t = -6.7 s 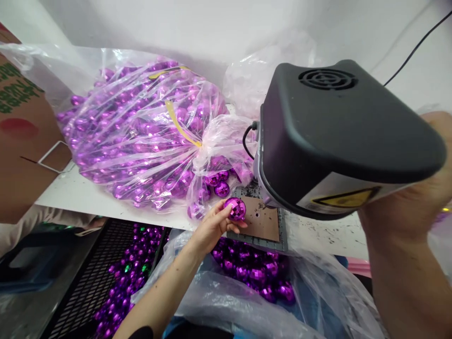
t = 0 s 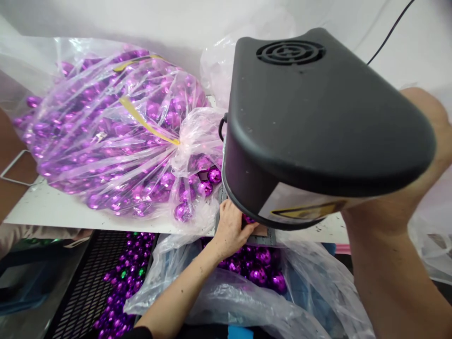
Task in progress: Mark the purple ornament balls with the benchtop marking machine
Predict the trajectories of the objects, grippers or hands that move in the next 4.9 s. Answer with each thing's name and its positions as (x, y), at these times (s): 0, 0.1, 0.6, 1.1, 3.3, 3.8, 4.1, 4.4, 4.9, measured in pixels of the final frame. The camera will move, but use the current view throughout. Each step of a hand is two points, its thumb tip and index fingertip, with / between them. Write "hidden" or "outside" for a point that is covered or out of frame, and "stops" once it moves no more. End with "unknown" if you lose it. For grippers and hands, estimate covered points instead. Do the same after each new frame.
purple ornament ball: (248, 218) (243, 215) (230, 201) (243, 217) (247, 209) (247, 210) (244, 250) hidden hidden
left hand: (257, 222)/(257, 209) (255, 219)/(252, 207) (236, 206)/(233, 194) (253, 218)/(252, 205) (255, 218)/(252, 202) (255, 217)/(251, 201) (256, 262)/(251, 227) (211, 191)/(210, 185) (217, 197)/(213, 182)
right hand: (387, 114)/(321, 134) (380, 114)/(334, 131) unknown

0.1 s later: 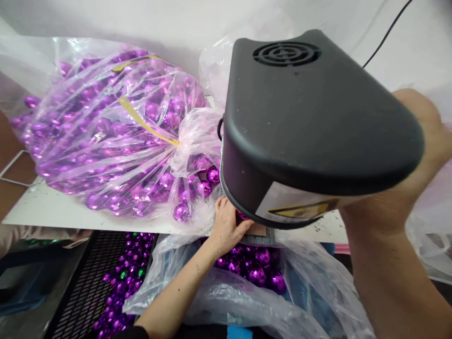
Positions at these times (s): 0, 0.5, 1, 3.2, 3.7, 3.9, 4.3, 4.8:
purple ornament ball: (242, 215) (229, 201) (242, 217) (246, 209) (246, 210) (243, 250) hidden hidden
left hand: (254, 219)/(251, 207) (235, 206)/(231, 195) (252, 218)/(251, 205) (253, 218)/(251, 202) (253, 217)/(250, 201) (255, 262)/(250, 227) (210, 191)/(209, 185) (216, 197)/(211, 183)

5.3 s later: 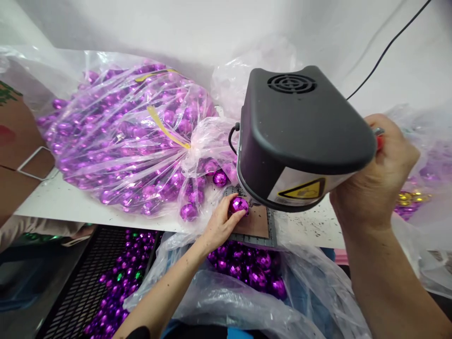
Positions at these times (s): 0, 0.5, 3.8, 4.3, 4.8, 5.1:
purple ornament ball: (239, 207) (250, 211) hidden hidden hidden hidden
purple ornament ball: (220, 178) (220, 178) hidden (239, 213) (242, 205) (245, 211)
left hand: (243, 209)/(242, 197) (256, 219)/(253, 203) unknown
right hand: (342, 122)/(334, 146) (339, 125)/(335, 146) (355, 121)/(333, 146) (366, 120)/(336, 147) (374, 120)/(341, 148) (374, 122)/(340, 148)

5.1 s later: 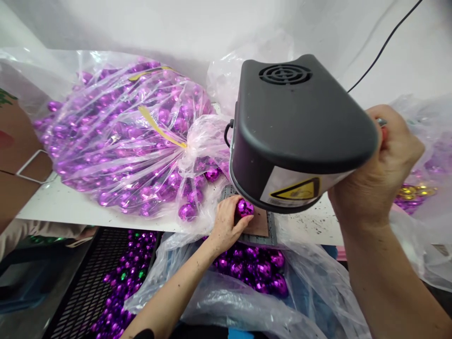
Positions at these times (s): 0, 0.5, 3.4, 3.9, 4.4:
purple ornament ball: (244, 209) (252, 210) (254, 262) hidden hidden
purple ornament ball: (213, 172) (213, 172) (213, 172) (224, 188) (238, 205)
left hand: (250, 214)/(247, 201) (258, 217)/(257, 207) (257, 277)/(262, 246) unknown
right hand: (378, 112)/(341, 143) (351, 116)/(336, 140) unknown

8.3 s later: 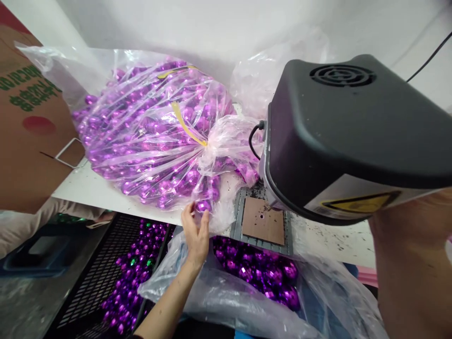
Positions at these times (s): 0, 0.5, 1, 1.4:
purple ornament ball: (202, 205) (228, 183) (223, 200) (230, 199)
left hand: (209, 213)/(199, 202) (228, 199)/(234, 196) (221, 210)/(226, 191) (228, 198)/(232, 182)

